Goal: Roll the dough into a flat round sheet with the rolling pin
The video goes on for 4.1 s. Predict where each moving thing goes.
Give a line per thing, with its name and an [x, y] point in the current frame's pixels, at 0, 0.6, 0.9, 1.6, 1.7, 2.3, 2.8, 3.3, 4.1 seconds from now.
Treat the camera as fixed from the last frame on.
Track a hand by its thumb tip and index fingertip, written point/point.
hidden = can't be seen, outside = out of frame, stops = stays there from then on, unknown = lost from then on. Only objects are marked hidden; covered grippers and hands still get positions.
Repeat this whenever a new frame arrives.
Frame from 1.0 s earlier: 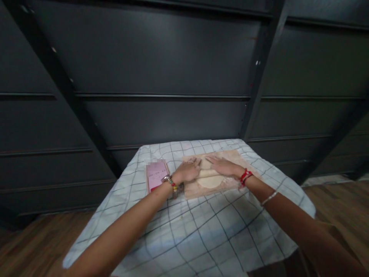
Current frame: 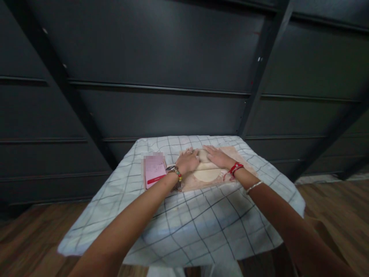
wooden rolling pin: [206, 166] [204, 171] [203, 167] [203, 166] [202, 168] [200, 168] [198, 168] [199, 168] [202, 167]
left hand: [198, 159]/[198, 152] [194, 173]/[189, 170] [194, 171]/[187, 166] [193, 173]/[188, 169] [194, 174]/[187, 169] [190, 160]/[189, 160] [189, 159]/[190, 157] [187, 163]/[190, 158] [192, 169]/[189, 165]
right hand: [208, 158]/[203, 150] [213, 173]/[212, 168] [212, 165]/[211, 164] [217, 169]/[213, 166] [216, 169]/[212, 167] [213, 158]/[208, 158] [211, 160]/[208, 161] [212, 162]/[211, 167] [213, 164]/[210, 165]

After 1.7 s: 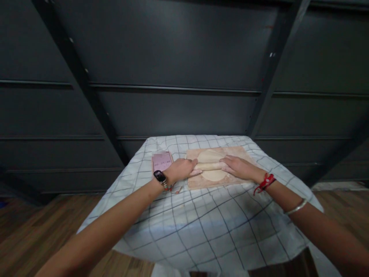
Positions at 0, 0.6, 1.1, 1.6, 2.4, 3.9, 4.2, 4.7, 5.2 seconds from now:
left hand: [201, 172]/[194, 167] [197, 157]/[196, 158] [196, 157]/[197, 155] [193, 161]/[197, 156] [199, 166]/[196, 163] [202, 164]/[197, 159] [202, 164]/[196, 159] [205, 158]/[203, 155] [209, 153]/[211, 154]
right hand: [223, 168]/[219, 166] [220, 157]/[216, 157] [218, 159]/[215, 160] [220, 161]/[218, 165] [220, 163]/[217, 164] [220, 156]/[220, 149] [221, 150]/[222, 150] [225, 143]/[222, 147] [222, 145]/[214, 149]

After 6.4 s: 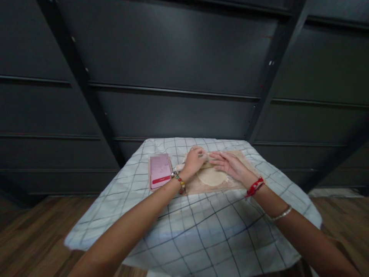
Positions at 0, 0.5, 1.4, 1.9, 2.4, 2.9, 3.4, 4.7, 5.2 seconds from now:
wooden rolling pin: [206, 165] [206, 165] [206, 165] [206, 165] [207, 164] [206, 165] [206, 159] [206, 157] [206, 155]
left hand: [206, 155]/[207, 157] [199, 159]/[206, 155] [203, 163]/[211, 162] [201, 159]/[205, 159] [198, 161]/[200, 162] [197, 161]/[201, 158] [196, 153]/[197, 150] [195, 149]/[195, 149] unknown
right hand: [219, 154]/[213, 154] [218, 154]/[214, 152] [209, 157]/[208, 158] [218, 153]/[215, 154] [217, 157]/[214, 157] [212, 161]/[208, 157] [211, 150]/[212, 144] [208, 152]/[209, 147] [212, 142]/[212, 141]

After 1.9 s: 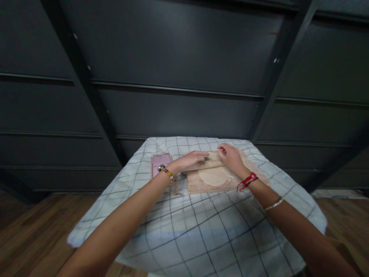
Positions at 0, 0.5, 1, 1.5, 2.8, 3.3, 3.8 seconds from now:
wooden rolling pin: [208, 165] [209, 163] [208, 164] [208, 159] [208, 157] [208, 154] [208, 158]
left hand: [203, 159]/[207, 158] [200, 160]/[201, 162] [199, 160]/[203, 157] [198, 152]/[199, 149] [197, 148]/[197, 148] unknown
right hand: [221, 152]/[217, 154] [219, 156]/[216, 156] [214, 160]/[210, 156] [213, 149]/[213, 143] [210, 151]/[211, 146] [214, 141]/[214, 140] [212, 154]/[213, 149]

